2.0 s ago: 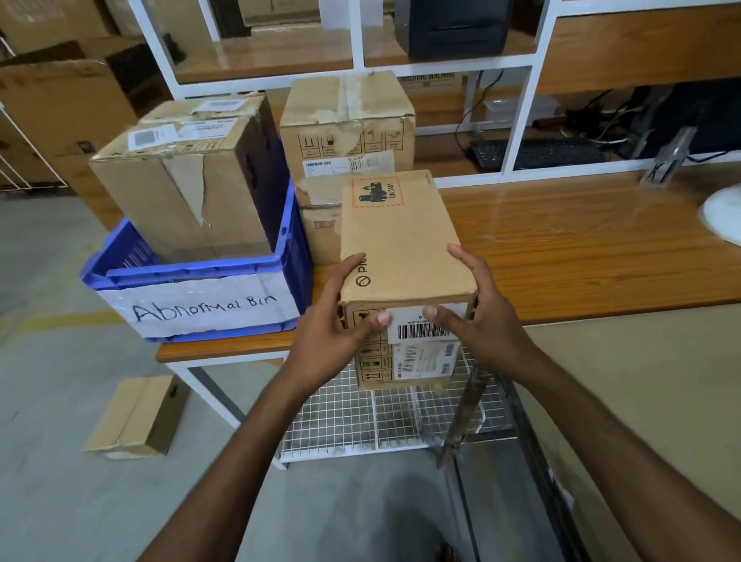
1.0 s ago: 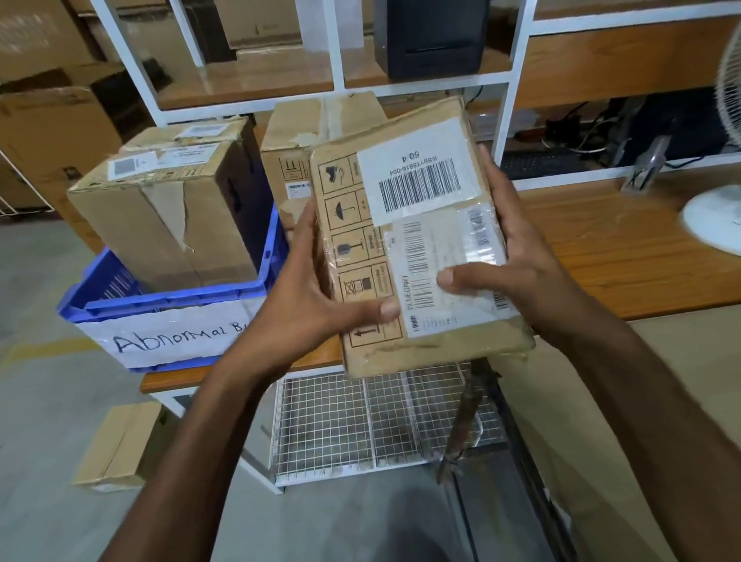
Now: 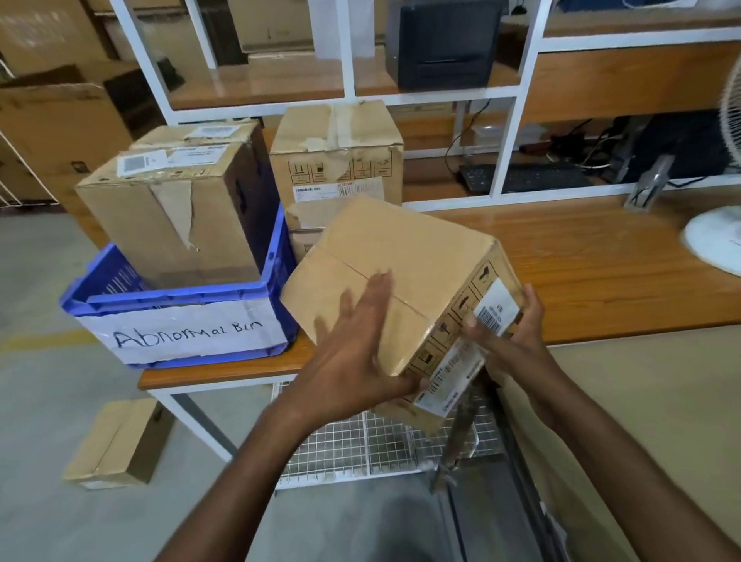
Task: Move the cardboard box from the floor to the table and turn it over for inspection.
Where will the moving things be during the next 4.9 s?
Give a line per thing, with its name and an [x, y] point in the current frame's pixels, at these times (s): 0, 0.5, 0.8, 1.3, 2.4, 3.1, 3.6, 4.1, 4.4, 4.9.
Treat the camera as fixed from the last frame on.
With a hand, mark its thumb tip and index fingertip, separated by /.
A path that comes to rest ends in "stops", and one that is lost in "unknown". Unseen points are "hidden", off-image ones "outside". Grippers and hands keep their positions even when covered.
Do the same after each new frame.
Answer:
PICO cardboard box with two large white labels: [405, 304] [404, 309] [410, 327] [384, 334] [478, 272] [527, 240] [513, 225] [466, 225] [455, 214] [446, 208]
left hand: [423, 381]/[388, 269] [413, 381]/[396, 305] [402, 363]/[388, 304] [374, 349]/[315, 304] [454, 285]/[432, 251] [515, 263]/[504, 232] [507, 251]/[487, 223] [457, 254]/[450, 227] [433, 234]/[433, 210] [405, 241]/[419, 204]
right hand: [456, 327]/[526, 277] [482, 292]/[503, 288] [494, 260]/[493, 287] [418, 345]/[440, 297] [519, 296]/[543, 236] [580, 261]/[591, 215] [562, 249]/[574, 208] [501, 252]/[511, 208] [481, 243]/[494, 198] [471, 237]/[484, 192]

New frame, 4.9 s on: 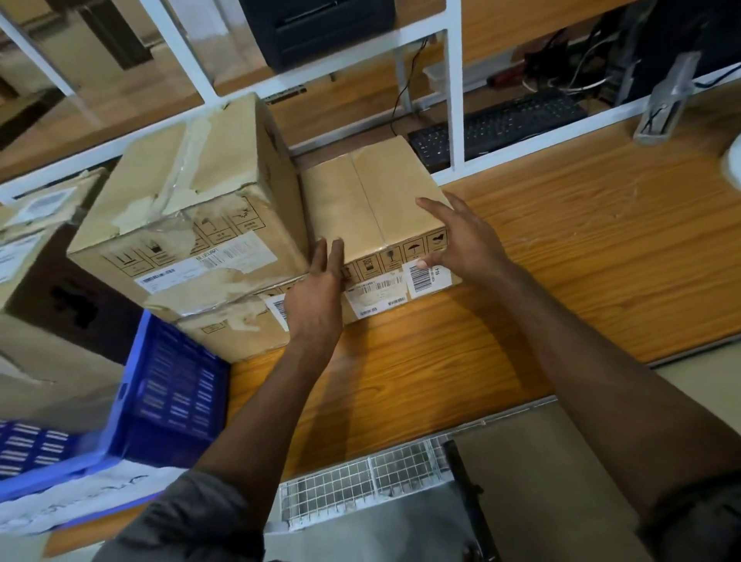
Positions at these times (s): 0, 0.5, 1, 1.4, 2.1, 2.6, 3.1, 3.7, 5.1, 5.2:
PICO cardboard box with torn taped surface: [127, 520] [127, 520] [127, 520] [127, 520] [127, 520] [127, 520] [127, 520] [127, 520] outside outside
left hand: [330, 289]/[333, 236] [289, 313]/[280, 298] [265, 333]/[251, 295] [149, 423]/[147, 401] outside outside outside outside/[30, 553] outside outside
right hand: [415, 264]/[421, 194] [356, 283]/[363, 244] [299, 292]/[311, 252] [222, 377]/[223, 344] outside outside outside [66, 534]/[78, 519] outside/[4, 485] outside

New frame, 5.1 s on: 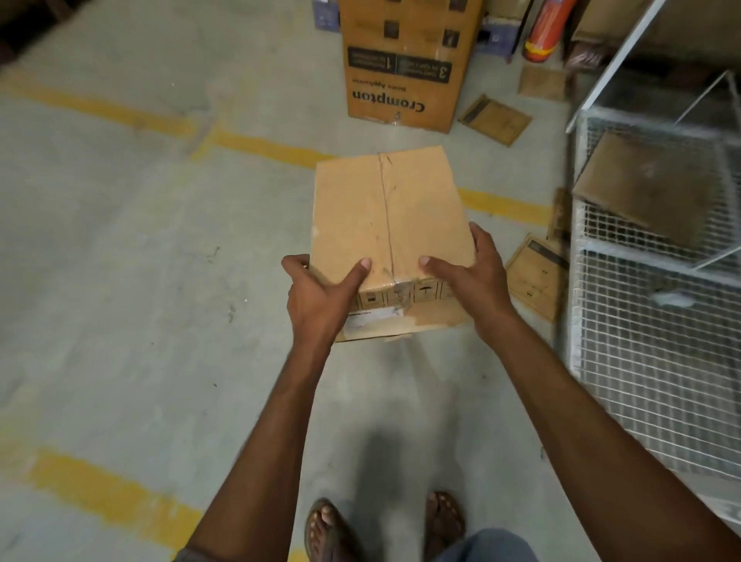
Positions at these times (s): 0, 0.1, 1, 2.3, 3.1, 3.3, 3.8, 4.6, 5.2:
PICO cardboard box with torn taped surface: [391, 241] [409, 217] hidden hidden hidden hidden hidden hidden hidden
left hand: [367, 257]/[315, 261] [379, 240]/[307, 233] unknown
right hand: [419, 260]/[459, 226] [449, 240]/[496, 197] unknown

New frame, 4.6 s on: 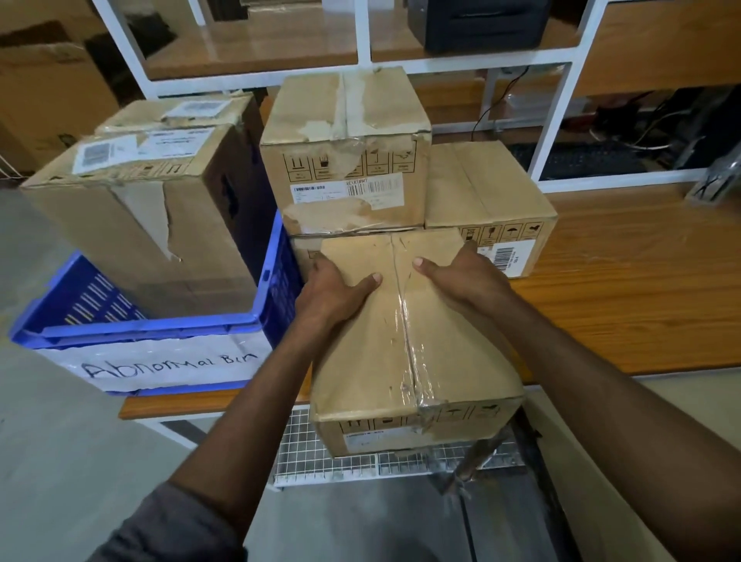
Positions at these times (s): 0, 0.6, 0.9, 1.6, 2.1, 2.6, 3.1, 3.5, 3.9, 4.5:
PICO cardboard box with torn taped surface: [411, 342] [412, 340] [419, 344] [419, 308] [414, 322] [411, 315] [412, 307] [421, 310] [420, 383] [397, 351]
left hand: [380, 274]/[328, 252] [365, 237]/[337, 250] [363, 237]/[321, 237] [324, 200]/[290, 207] [363, 271]/[304, 240] [384, 226]/[353, 194] [376, 217]/[331, 177] [377, 247]/[323, 218] [365, 314]/[333, 320] [388, 388]/[364, 358]
right hand: [413, 255]/[468, 240] [415, 227]/[468, 227] [423, 225]/[471, 227] [492, 186]/[542, 178] [466, 258]/[519, 219] [425, 220]/[468, 185] [428, 190]/[486, 165] [443, 229]/[513, 199] [487, 294]/[533, 291] [429, 370]/[483, 326]

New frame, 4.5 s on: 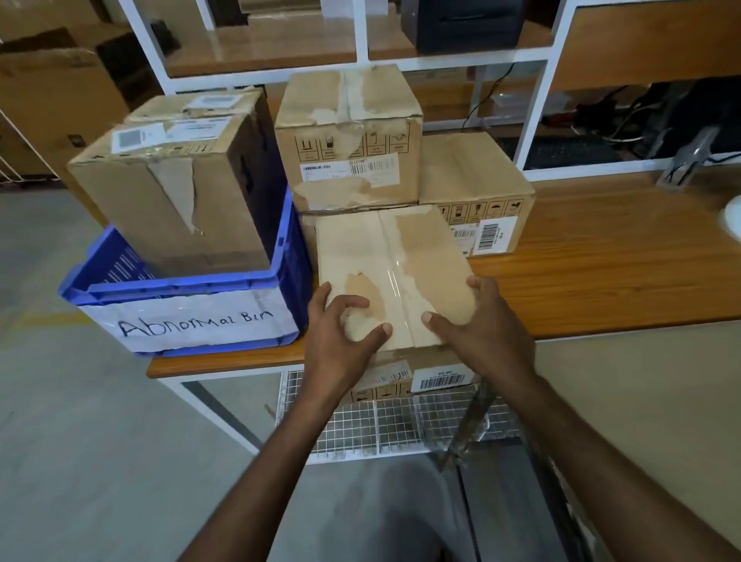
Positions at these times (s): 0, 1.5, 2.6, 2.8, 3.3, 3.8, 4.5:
PICO cardboard box with torn taped surface: [396, 299] [400, 300] [397, 263] [402, 213] [397, 254] stops
left hand: [389, 328]/[368, 305] [364, 229]/[349, 223] [318, 145]/[300, 159] [302, 138]/[281, 162] [345, 212]/[356, 191] [388, 204]/[382, 168] [316, 187]/[313, 181]
right hand: [423, 313]/[469, 279] [407, 222]/[437, 208] [449, 146]/[494, 132] [462, 132]/[517, 107] [445, 215]/[449, 200] [416, 189]/[402, 164] [436, 190]/[446, 182]

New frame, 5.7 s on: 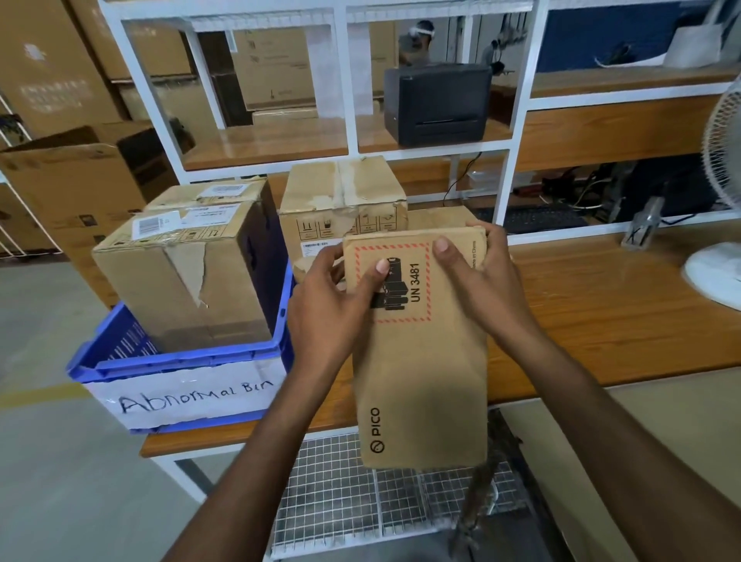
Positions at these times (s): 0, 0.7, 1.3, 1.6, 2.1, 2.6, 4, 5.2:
PICO cardboard box with torn taped surface: [419, 345] [425, 338] [413, 339] [411, 330] [421, 338] [415, 377] [423, 353] [403, 368]
left hand: [384, 258]/[352, 245] [398, 309]/[365, 286] [396, 366]/[355, 320] [393, 340]/[356, 303] [413, 430]/[378, 346] [409, 406]/[358, 324] [409, 335]/[392, 284] [399, 379]/[365, 313]
right hand: [437, 242]/[464, 225] [449, 309]/[461, 275] [431, 350]/[455, 291] [426, 337]/[454, 296] [451, 406]/[464, 333] [445, 399]/[452, 319] [431, 302]/[450, 256] [417, 377]/[422, 311]

